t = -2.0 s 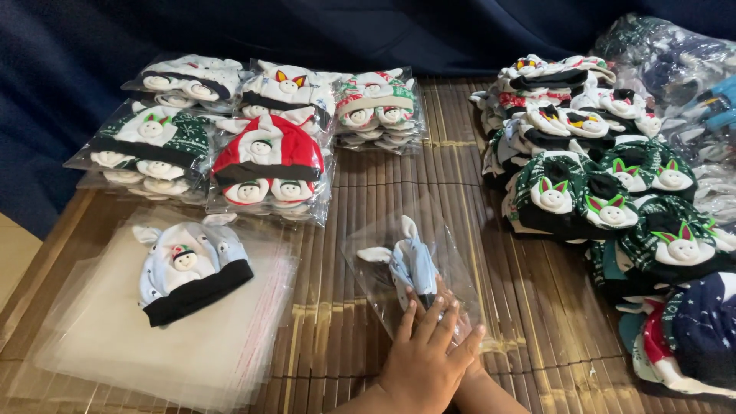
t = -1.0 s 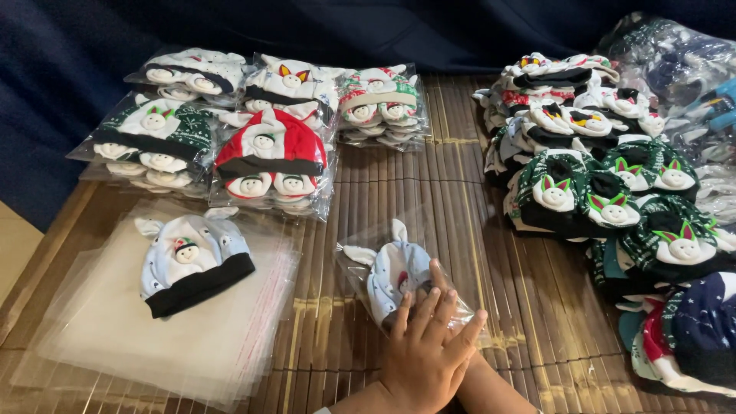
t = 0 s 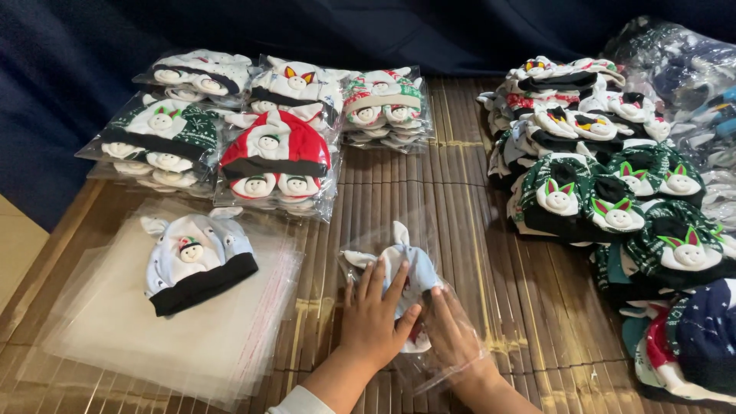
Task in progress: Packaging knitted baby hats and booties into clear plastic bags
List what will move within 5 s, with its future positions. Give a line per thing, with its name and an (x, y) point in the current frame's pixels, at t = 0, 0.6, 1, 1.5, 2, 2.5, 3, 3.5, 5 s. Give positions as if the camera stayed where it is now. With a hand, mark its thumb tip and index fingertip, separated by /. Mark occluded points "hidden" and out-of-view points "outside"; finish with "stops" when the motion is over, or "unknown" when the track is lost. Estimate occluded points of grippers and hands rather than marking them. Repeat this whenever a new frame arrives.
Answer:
light blue hat and booties set in clear plastic bag: (408, 287) (417, 294) (418, 293) (409, 280) (399, 272) (398, 273) (400, 273) (400, 273) (395, 283)
left hand: (417, 306)/(404, 264) (416, 312)/(400, 271) (457, 393)/(458, 333) (452, 375)/(470, 344) (440, 367)/(453, 331) (358, 315)/(340, 285) (360, 312)/(338, 280) (352, 311)/(336, 276) (391, 274)/(387, 240)
right hand: (430, 326)/(425, 305) (437, 356)/(433, 343) (420, 354)/(415, 314) (394, 318)/(387, 288) (387, 314)/(384, 284) (490, 377)/(472, 378) (460, 288)/(459, 292) (463, 298)/(464, 302) (397, 270)/(394, 240)

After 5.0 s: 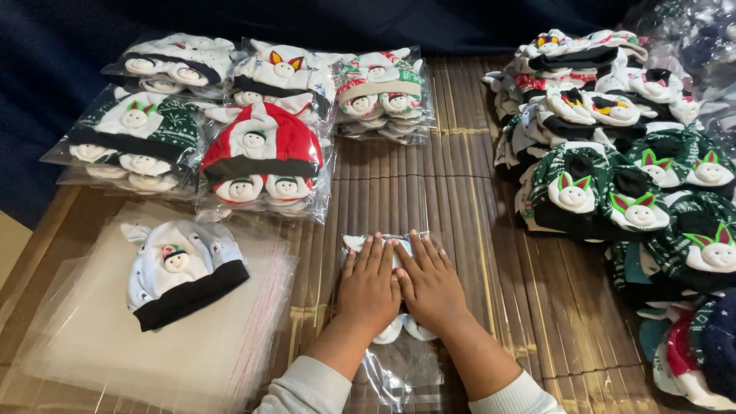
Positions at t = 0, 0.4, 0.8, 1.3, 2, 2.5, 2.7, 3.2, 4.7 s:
light blue hat and booties set in clear plastic bag: (398, 287) (397, 290) (398, 292) (401, 291) (400, 291) (399, 289) (399, 287) (401, 280) (396, 266)
left hand: (394, 278)/(389, 242) (393, 282)/(393, 244) (342, 313)/(332, 312) (341, 335)/(341, 338) (345, 338)/(347, 336) (347, 340)/(341, 310) (347, 340)/(339, 301) (344, 323)/(337, 293) (337, 305)/(336, 287)
right hand: (400, 274)/(396, 242) (400, 278)/(407, 239) (460, 308)/(467, 300) (466, 337)/(464, 336) (460, 335)/(461, 336) (463, 330)/(456, 329) (463, 328)/(457, 326) (475, 313)/(471, 312) (459, 300)/(461, 299)

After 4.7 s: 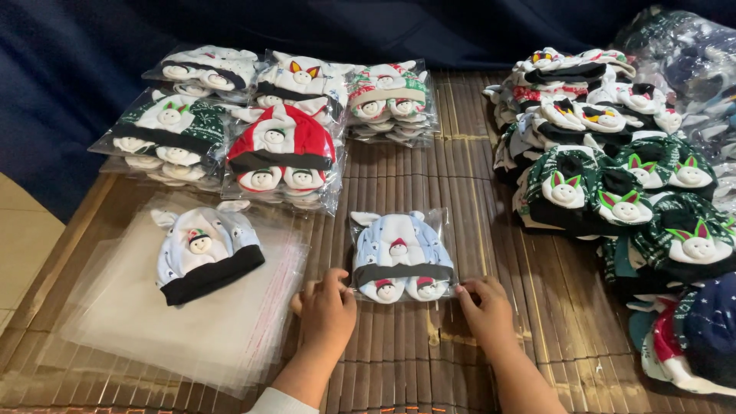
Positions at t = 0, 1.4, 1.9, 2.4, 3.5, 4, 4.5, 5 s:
light blue hat and booties set in clear plastic bag: (400, 258) (399, 268) (398, 269) (396, 270) (400, 269) (395, 268) (404, 269) (396, 205)
left hand: (344, 293)/(343, 275) (402, 250)/(397, 222) (402, 251)/(397, 224) (399, 254)/(398, 227) (369, 231)/(373, 210) (380, 252)/(380, 229) (367, 271)/(356, 242) (379, 275)/(358, 239)
right hand: (460, 291)/(462, 291) (403, 251)/(408, 224) (404, 251)/(409, 225) (406, 253)/(406, 229) (409, 236)/(414, 219) (395, 253)/(407, 223) (378, 303)/(387, 260) (379, 228)/(387, 197)

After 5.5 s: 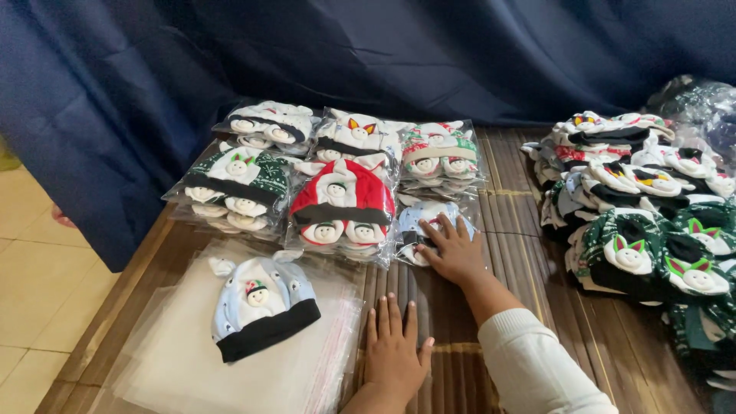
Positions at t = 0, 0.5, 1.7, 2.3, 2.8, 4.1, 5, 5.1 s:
dark green knitted bunny hat: (636, 279) (636, 279) (636, 279) (653, 270) (515, 296) (457, 351) (465, 352) (467, 353)
dark green bunny bootie: (626, 246) (626, 246) (626, 246) (626, 238) (506, 265) (400, 315) (418, 375) (418, 375)
dark green bunny bootie: (691, 268) (691, 268) (673, 264) (677, 240) (547, 272) (508, 362) (567, 367) (572, 371)
left hand: (429, 340)/(410, 302) (420, 339)/(403, 303) (414, 340)/(404, 304) (414, 340)/(404, 304) (416, 338)/(404, 303) (387, 321)/(370, 301) (448, 398)/(452, 368) (448, 393)/(452, 373)
right hand: (418, 248)/(423, 220) (453, 263)/(460, 232) (666, 263)/(701, 255) (678, 239)/(694, 223) (543, 278)/(534, 254) (491, 370)/(511, 336) (564, 370)/(576, 352) (554, 370)/(570, 354)

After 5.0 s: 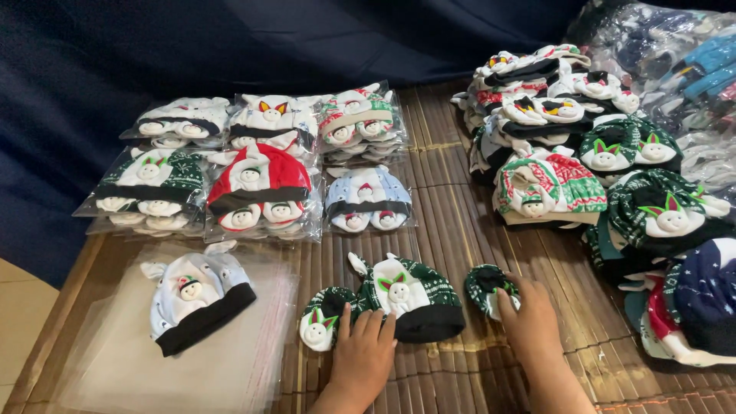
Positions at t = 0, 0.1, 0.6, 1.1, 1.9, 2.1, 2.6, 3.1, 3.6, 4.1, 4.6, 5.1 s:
dark green knitted bunny hat: (407, 299) (407, 299) (417, 311) (416, 243) (393, 289) (393, 291) (396, 295) (399, 294) (398, 291) (398, 291) (401, 290) (402, 283)
dark green bunny bootie: (491, 291) (493, 293) (498, 300) (498, 300) (498, 300) (498, 300) (498, 300) (498, 300) (491, 293) (475, 325) (461, 321) (406, 318)
red, green and white patterned bootie: hidden hidden (440, 343) (440, 343) (446, 337) (505, 267) (575, 183) (576, 189) stops
left hand: (394, 342)/(393, 315) (392, 338)/(392, 319) (392, 323)/(391, 315) (386, 255)/(387, 247) (372, 327)/(374, 313) (373, 327)/(374, 316) (377, 336)/(378, 319) (381, 327)/(395, 303) (380, 323)/(396, 301) (383, 326)/(398, 299) (397, 310)/(394, 302) (388, 290)/(388, 283)
right hand: (497, 295)/(507, 278) (487, 298)/(502, 280) (457, 322)/(453, 306) (450, 254)/(453, 242) (468, 359)/(445, 326) (530, 274)/(514, 246) (559, 216)/(558, 183) (500, 293)/(506, 245) (495, 329)/(485, 295) (503, 318)/(486, 309) (465, 343)/(469, 312) (399, 353)/(387, 325)

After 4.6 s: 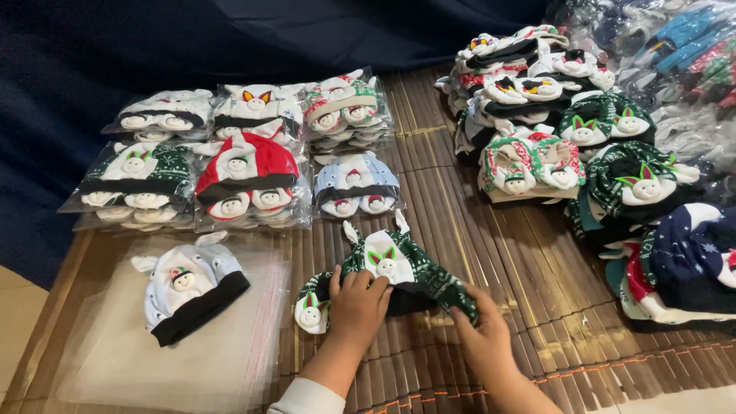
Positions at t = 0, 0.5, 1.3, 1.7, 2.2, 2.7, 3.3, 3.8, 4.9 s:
dark green knitted bunny hat: (391, 270) (392, 263) (395, 265) (396, 265) (394, 263) (407, 263) (396, 259) (394, 264) (388, 261)
dark green bunny bootie: (314, 304) (314, 304) (314, 304) (314, 304) (314, 304) (317, 296) (375, 274) (446, 266) (373, 302)
dark green bunny bootie: (450, 294) (395, 292) (414, 294) stops
left hand: (387, 289)/(385, 282) (378, 270)/(378, 263) (380, 293)/(385, 274) (381, 288)/(383, 271) (379, 302)/(387, 277) (364, 307)/(370, 276) (386, 302)/(389, 298) (379, 289)/(380, 275) (362, 293)/(365, 272)
right hand: (454, 317)/(457, 287) (391, 329)/(378, 302) (418, 316)/(412, 288) (431, 330)/(425, 308) (418, 323)/(410, 292) (315, 326)/(312, 291) (404, 266)/(396, 259) (459, 299)/(458, 266) (384, 322)/(373, 297)

